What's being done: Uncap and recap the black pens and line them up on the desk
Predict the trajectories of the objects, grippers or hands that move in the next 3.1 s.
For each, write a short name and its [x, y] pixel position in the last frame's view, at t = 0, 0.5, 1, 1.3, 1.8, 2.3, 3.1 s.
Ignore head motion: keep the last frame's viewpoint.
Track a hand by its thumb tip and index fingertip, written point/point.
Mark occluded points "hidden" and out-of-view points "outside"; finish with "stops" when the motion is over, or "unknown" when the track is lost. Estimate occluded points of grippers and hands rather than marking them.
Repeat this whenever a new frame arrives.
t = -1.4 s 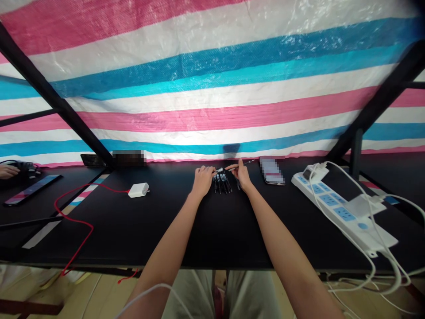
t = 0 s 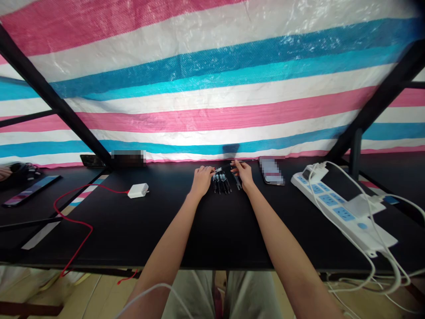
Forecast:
black pen with clear barrel: [218, 170] [218, 170] [218, 171] [218, 171] [218, 171] [216, 167] [202, 160]
thin black pen refill: [242, 162] [242, 162] [242, 162] [241, 161] [242, 161] [231, 155] hidden
left hand: [214, 173]/[215, 173] [214, 173]/[215, 173] [214, 174]/[215, 174] [213, 174]/[214, 174] [214, 174]/[215, 174] [212, 171]/[214, 170] [203, 165]/[203, 165]
right hand: [236, 159]/[232, 162] [235, 160]/[232, 163] [235, 160]/[232, 164] [234, 160]/[231, 164] [235, 160]/[232, 163] [231, 161]/[228, 161] [234, 173]/[235, 172]

